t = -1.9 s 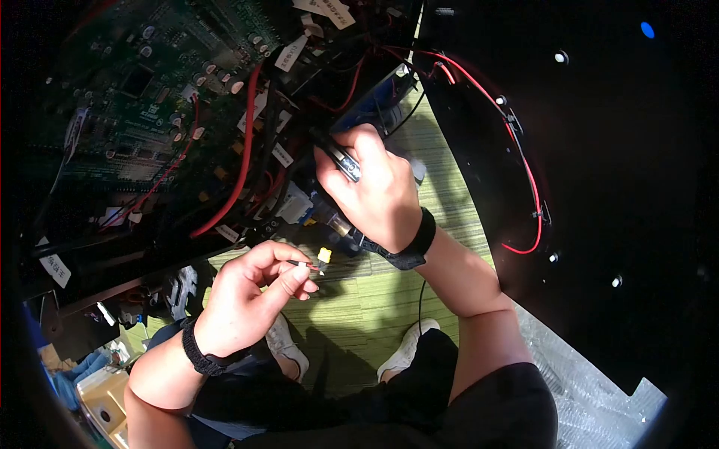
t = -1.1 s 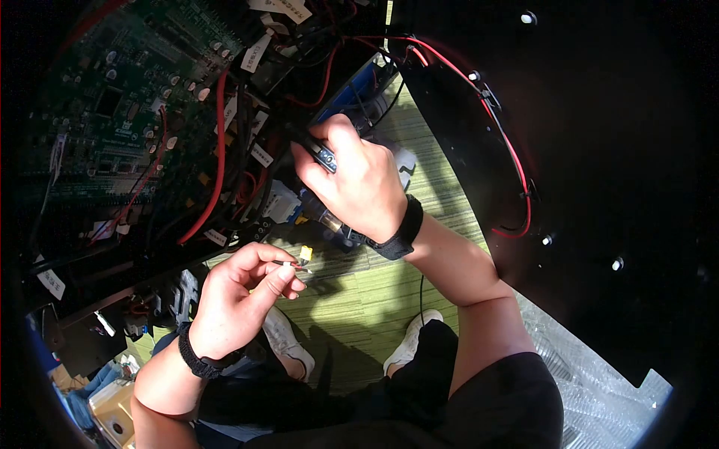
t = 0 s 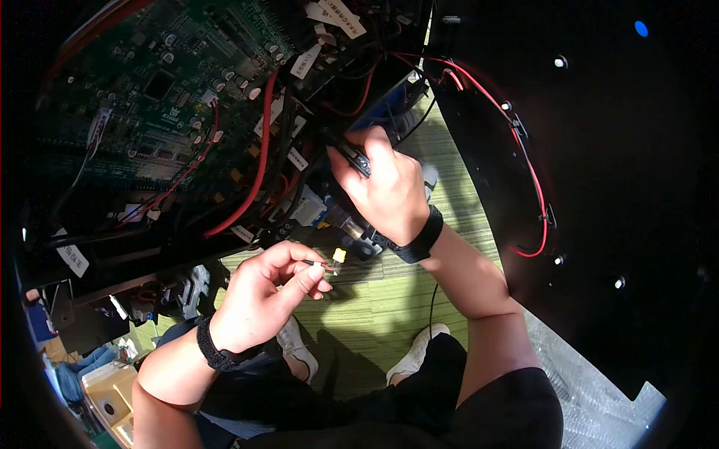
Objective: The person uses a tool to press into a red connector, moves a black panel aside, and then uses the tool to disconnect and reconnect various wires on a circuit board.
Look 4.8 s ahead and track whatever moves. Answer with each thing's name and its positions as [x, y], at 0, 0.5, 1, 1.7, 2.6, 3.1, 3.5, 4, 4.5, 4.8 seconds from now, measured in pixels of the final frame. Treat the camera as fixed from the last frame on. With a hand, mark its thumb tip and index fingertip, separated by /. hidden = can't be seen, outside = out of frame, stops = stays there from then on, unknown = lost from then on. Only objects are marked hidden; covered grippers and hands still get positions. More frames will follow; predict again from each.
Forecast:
black tweezers: [343, 147] [342, 146] [342, 156] [336, 154] [333, 153] [329, 154] [349, 133] [351, 144] [352, 168] [351, 146]
black cable with yellow connector and white label: [331, 266] [327, 267] [327, 266] [333, 265] [330, 249] [321, 235] [316, 187] [308, 151] [326, 179] [328, 154]
left hand: [318, 271]/[323, 267] [315, 271]/[319, 266] [316, 270]/[320, 264] [320, 270]/[326, 265] [312, 262]/[314, 246] [320, 250]/[318, 236] [311, 205]/[313, 198] [312, 163]/[315, 164] [316, 207]/[318, 183] [334, 267]/[339, 239]
right hand: [336, 156]/[355, 139] [339, 156]/[357, 141] [334, 166]/[355, 147] [328, 162]/[347, 145] [327, 162]/[347, 148] [327, 164]/[345, 150] [349, 156]/[369, 134] [350, 165]/[365, 139] [326, 168]/[339, 174] [324, 150]/[333, 159]

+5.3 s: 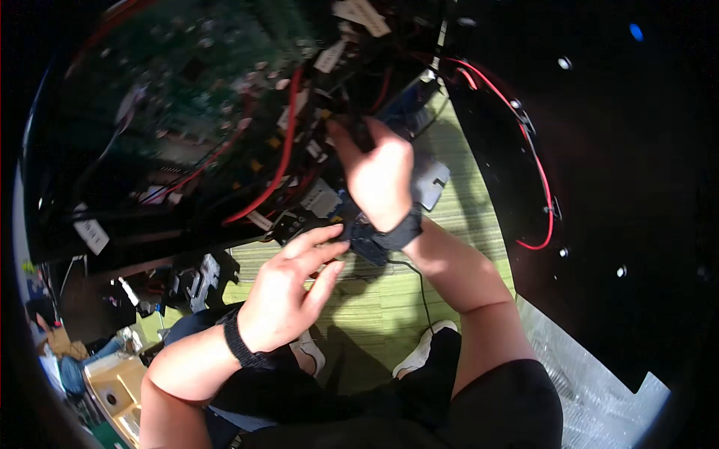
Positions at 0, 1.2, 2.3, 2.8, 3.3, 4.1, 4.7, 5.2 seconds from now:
black tweezers: [357, 127] [341, 108] [338, 101] [320, 130] [317, 153] [360, 118] [348, 144] [345, 142]
black cable with yellow connector and white label: [329, 127] [318, 110] [318, 119] [301, 149] [295, 165] [306, 163] [255, 167] [246, 171]
left hand: [338, 268]/[344, 248] [328, 265]/[332, 257] [334, 234]/[339, 214] [312, 200]/[289, 147] [316, 212]/[306, 190] [280, 185]/[283, 169] [266, 204]/[265, 188] [263, 210]/[266, 206]
right hand: [336, 125]/[344, 125] [329, 117]/[337, 112] [333, 115]/[348, 103] [321, 148]/[318, 116] [336, 166]/[321, 142] [343, 141]/[360, 130] [347, 152]/[350, 136] [338, 146]/[339, 128]

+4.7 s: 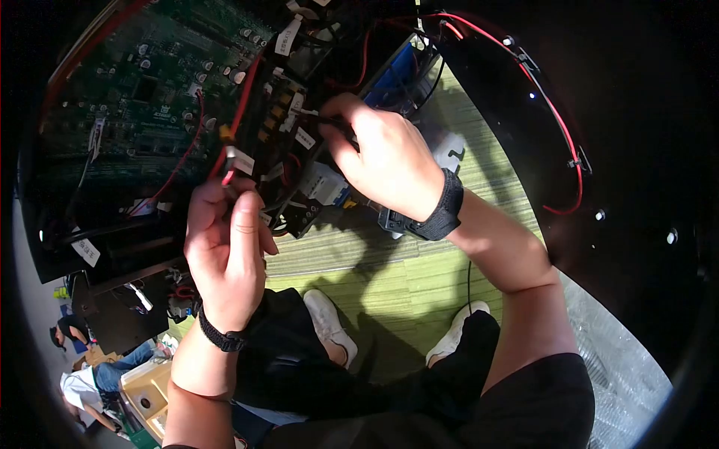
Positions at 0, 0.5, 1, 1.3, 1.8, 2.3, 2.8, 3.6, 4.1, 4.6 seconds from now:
left hand: [247, 198]/[245, 182] [247, 204]/[249, 199] [247, 208]/[249, 198] [249, 210]/[248, 198] [244, 205]/[252, 200] [245, 207]/[251, 197] [252, 209]/[252, 198] [246, 205]/[253, 201] [253, 210]/[253, 199] [253, 208]/[253, 195]
right hand: [334, 131]/[335, 115] [325, 127]/[323, 108] [327, 138]/[328, 105] [328, 132]/[334, 107] [331, 132]/[340, 112] [331, 134]/[342, 115] [325, 135]/[337, 117] [323, 135]/[334, 115] [327, 145]/[346, 119] [322, 142]/[337, 122]

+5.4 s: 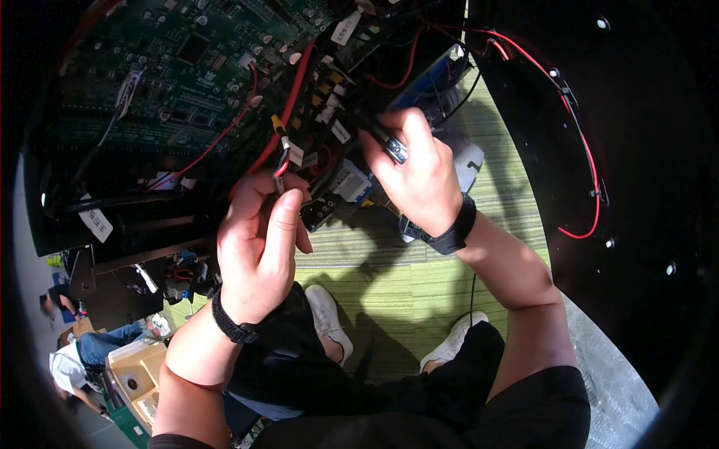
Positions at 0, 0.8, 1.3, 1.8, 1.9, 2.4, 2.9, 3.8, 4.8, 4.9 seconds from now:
black cable with yellow connector and white label: [285, 152] [304, 158] [303, 157] [309, 165] [310, 166] [315, 171] [323, 171] [350, 182] stops
left hand: [292, 196]/[293, 184] [302, 201]/[303, 183] [300, 200]/[302, 183] [304, 206]/[305, 191] [304, 207]/[304, 191] [309, 210]/[309, 193] [313, 209]/[312, 192] [321, 213]/[319, 196] [312, 212]/[316, 199] [313, 213]/[317, 199]

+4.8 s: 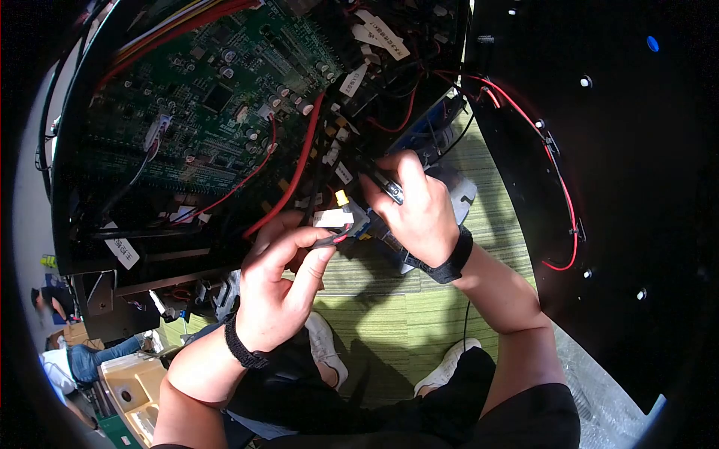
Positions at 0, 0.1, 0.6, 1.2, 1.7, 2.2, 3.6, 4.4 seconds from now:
black cable with yellow connector and white label: [348, 223] [348, 223] [349, 223] [350, 223] [349, 223] [349, 223] [352, 224] [377, 246]
left hand: [318, 249]/[322, 237] [320, 250]/[323, 238] [327, 252]/[325, 239] [327, 252]/[325, 239] [327, 253]/[324, 238] [327, 253]/[325, 238] [330, 255]/[327, 240] [343, 268]/[348, 249]

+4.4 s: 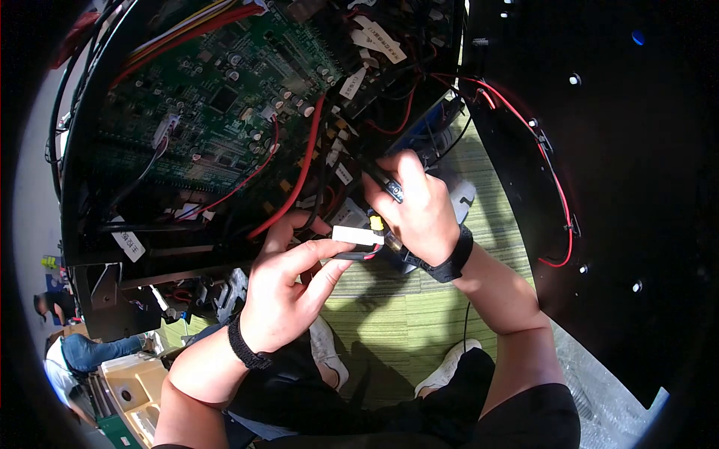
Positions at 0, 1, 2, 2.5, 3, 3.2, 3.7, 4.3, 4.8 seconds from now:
black tweezers: [375, 173] [377, 174] [395, 181] [416, 162] [401, 129] [390, 116] [378, 119] [377, 123] [373, 125]
black cable with yellow connector and white label: [375, 244] [376, 244] [375, 242] [362, 212] [351, 173] [345, 161] [342, 160] [340, 157] [346, 164]
left hand: [342, 265]/[346, 246] [342, 265]/[346, 246] [344, 263]/[347, 246] [344, 248]/[337, 233] [348, 240]/[335, 204] [339, 237]/[330, 199] [341, 246]/[329, 232] [338, 240]/[327, 228] [336, 233]/[325, 224]
right hand: [369, 187]/[385, 165] [374, 187]/[387, 168] [379, 189]/[392, 165] [367, 212]/[367, 178] [363, 170]/[364, 158] [357, 156]/[357, 142] [355, 155]/[352, 144] [358, 157]/[355, 147] [363, 156]/[357, 144]

